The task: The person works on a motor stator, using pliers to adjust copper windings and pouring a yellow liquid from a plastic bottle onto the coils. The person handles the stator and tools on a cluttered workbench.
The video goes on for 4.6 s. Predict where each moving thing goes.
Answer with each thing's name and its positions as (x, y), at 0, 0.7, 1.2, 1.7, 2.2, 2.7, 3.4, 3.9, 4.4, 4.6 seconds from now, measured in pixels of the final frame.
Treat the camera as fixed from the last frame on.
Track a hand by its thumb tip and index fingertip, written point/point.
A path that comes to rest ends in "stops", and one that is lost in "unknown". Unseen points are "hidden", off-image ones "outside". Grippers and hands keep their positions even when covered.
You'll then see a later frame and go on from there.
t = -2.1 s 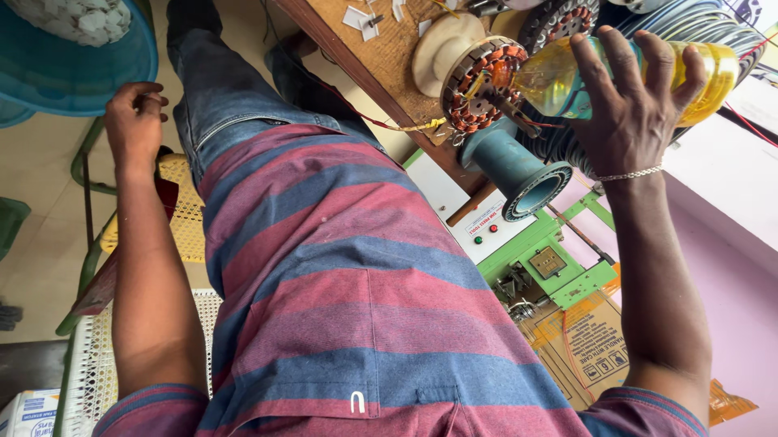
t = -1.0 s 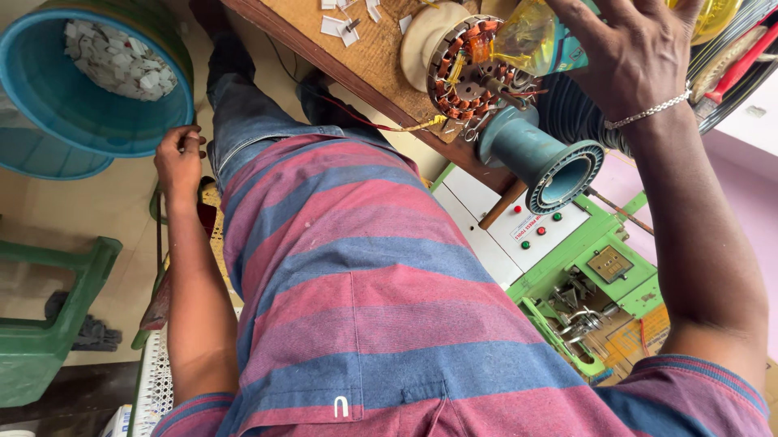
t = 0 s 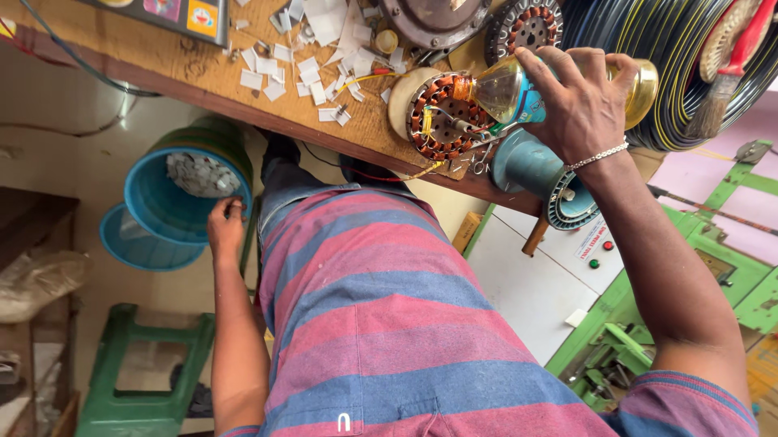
plastic bottle of yellow liquid: (557, 92) (559, 125) (557, 139) (541, 154) (518, 181) (494, 193) (469, 198) (462, 192) (465, 190) (475, 195)
left hand: (237, 201)/(240, 196) (225, 188)/(229, 182) (217, 180)/(221, 174) (207, 170)/(213, 164) (196, 153)/(202, 149) (193, 148)/(200, 147) (194, 135)/(202, 145) (193, 134)/(203, 144) (189, 145)/(196, 148) (188, 144)/(197, 147)
right hand: (527, 127)/(522, 57) (530, 150)/(540, 86) (522, 162)/(543, 95) (507, 174)/(534, 110) (482, 194)/(516, 139) (461, 202)/(502, 157) (440, 207)/(479, 165) (433, 205)/(473, 160) (438, 206)/(478, 159) (451, 214)/(489, 162)

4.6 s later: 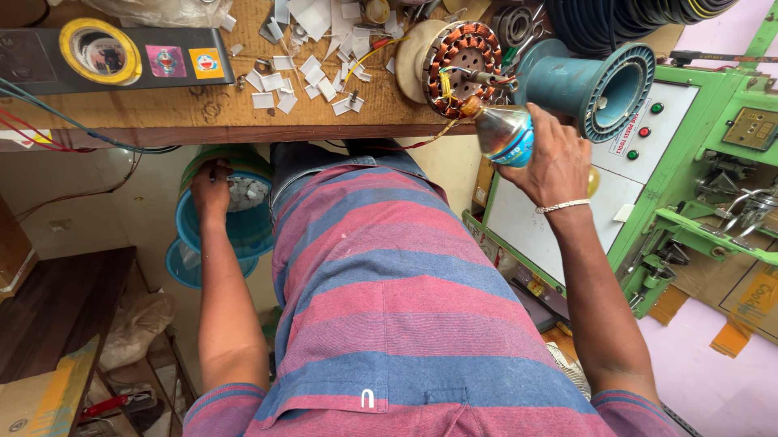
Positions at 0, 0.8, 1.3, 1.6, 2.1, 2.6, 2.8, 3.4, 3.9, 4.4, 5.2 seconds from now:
plastic bottle of yellow liquid: (523, 143) (623, 123) outside outside outside outside outside (628, 5) (620, 23) (617, 33) (608, 44)
copper-wound stator with yellow leads: (463, 69) (470, 68) (467, 60) (496, 47) stops
left hand: (220, 162)/(228, 162) (416, 92)/(420, 81) (429, 24)/(442, 22) (635, 323)/(661, 314) (594, 282)/(609, 268) (434, 207)/(419, 176) (402, 195)/(384, 166) (369, 182)/(351, 157) (357, 175)/(340, 149) (350, 171)/(332, 145) (343, 167)/(327, 140)
right hand: (501, 168)/(532, 104) (595, 143)/(663, 103) (713, 78)/outside (623, 36)/outside (625, 42)/outside (607, 37)/outside (598, 42)/outside (593, 52)/outside (581, 60)/outside (572, 69)/outside (577, 83)/outside

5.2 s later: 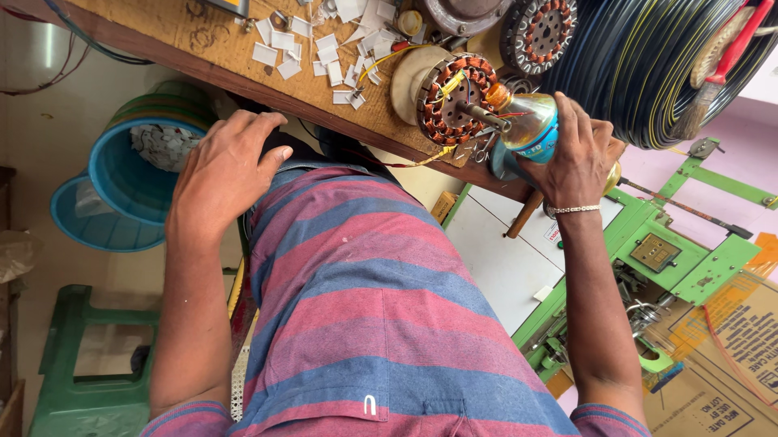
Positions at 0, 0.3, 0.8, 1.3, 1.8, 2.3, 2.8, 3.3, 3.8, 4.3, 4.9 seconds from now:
plastic bottle of yellow liquid: (547, 134) (547, 131) (549, 132) (549, 134) (547, 136) (539, 147) (530, 156) (526, 163) (520, 168) (513, 167) (509, 160)
right hand: (517, 158)/(559, 94) (517, 155)/(556, 94) (514, 150)/(555, 97) (515, 154)/(556, 100) (517, 159)/(552, 103) (515, 170)/(548, 114) (512, 180)/(539, 128) (504, 190)/(532, 137) (495, 190)/(528, 138) (486, 192)/(519, 136) (483, 184)/(512, 129)

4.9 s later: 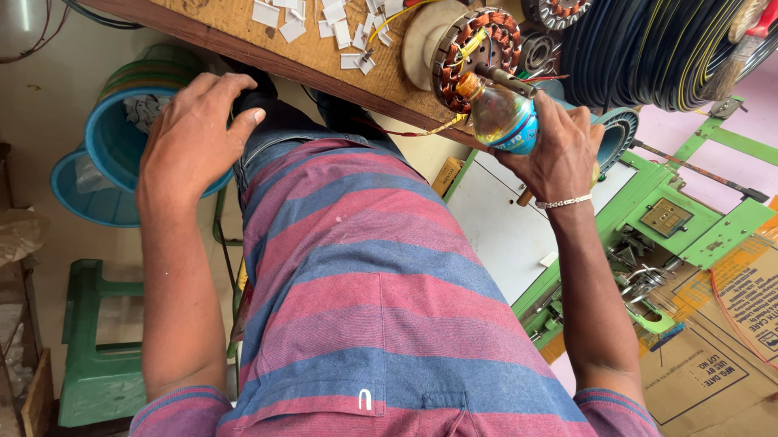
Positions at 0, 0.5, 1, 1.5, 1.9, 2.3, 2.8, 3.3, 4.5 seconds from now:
plastic bottle of yellow liquid: (518, 127) (519, 138) (511, 145) (529, 162) (554, 163) (586, 168) (627, 172) (688, 85) (591, 34)
copper-wound stator with yellow leads: (478, 58) (478, 58) (478, 58) (468, 68) (477, 56) (475, 61) (440, 56) (467, 80) (467, 80)
left hand: (258, 115)/(248, 83) (264, 111)/(255, 80) (315, 104)/(306, 79) (438, 13)/(439, 27) (423, 9)/(422, 3) (404, 55)/(409, 26) (397, 1)/outside (307, 124)/(305, 108) (236, 144)/(235, 137)
right hand: (489, 154)/(521, 93) (490, 161)/(531, 99) (479, 173)/(530, 108) (503, 181)/(557, 137) (547, 187)/(562, 139) (589, 198)/(610, 133) (611, 199)/(659, 154) (627, 122)/(750, 68) (559, 77)/(575, 7)

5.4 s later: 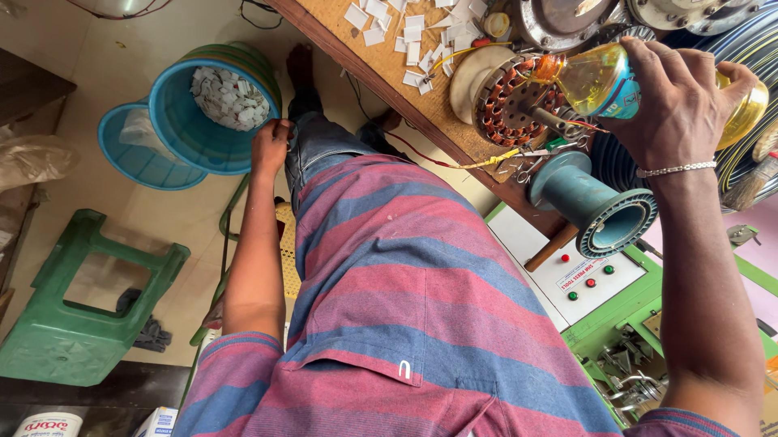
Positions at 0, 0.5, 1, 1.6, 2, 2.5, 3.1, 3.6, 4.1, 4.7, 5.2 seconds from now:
plastic bottle of yellow liquid: (644, 87) (643, 92) (641, 96) (646, 121) (639, 141) (647, 145) (686, 101) (690, 83) (689, 92) (656, 139) (633, 160)
left hand: (285, 120)/(289, 124) (274, 111)/(289, 122) (270, 108)/(286, 120) (273, 101)/(288, 113) (275, 96)/(290, 109) (276, 95)/(292, 108) (278, 110)/(295, 122) (278, 114)/(298, 127) (278, 110)/(298, 124) (277, 99)/(295, 113) (278, 86)/(295, 103)
right hand: (603, 123)/(633, 64) (600, 129)/(637, 68) (602, 128)/(637, 72) (596, 148)/(650, 90) (591, 163)/(644, 107) (606, 172)/(657, 115) (642, 132)/(679, 74) (653, 122)/(674, 59) (648, 125)/(674, 68) (615, 162)/(659, 112) (593, 183)/(637, 136)

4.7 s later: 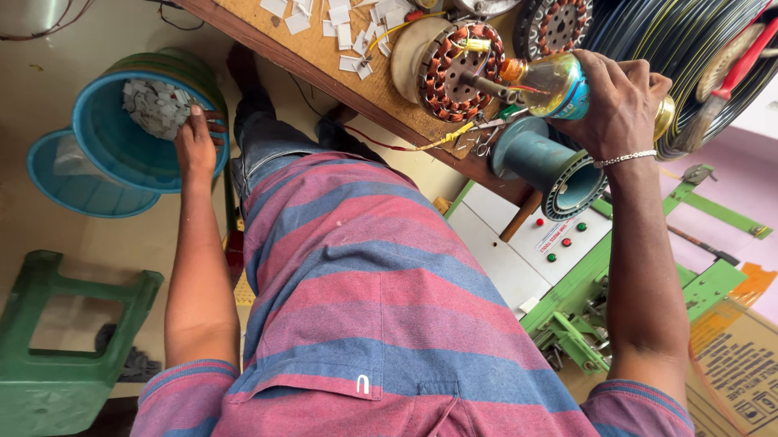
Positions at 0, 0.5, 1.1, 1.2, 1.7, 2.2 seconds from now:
plastic bottle of yellow liquid: (581, 91) (563, 115) (545, 138) (544, 139) (532, 145) (528, 145)
left hand: (193, 106)/(220, 118) (190, 92)/(216, 108) stops
right hand: (547, 120)/(579, 64) (531, 144)/(563, 91) (512, 164)/(543, 109) (509, 167)/(542, 111) (505, 171)/(531, 115) (498, 169)/(524, 113)

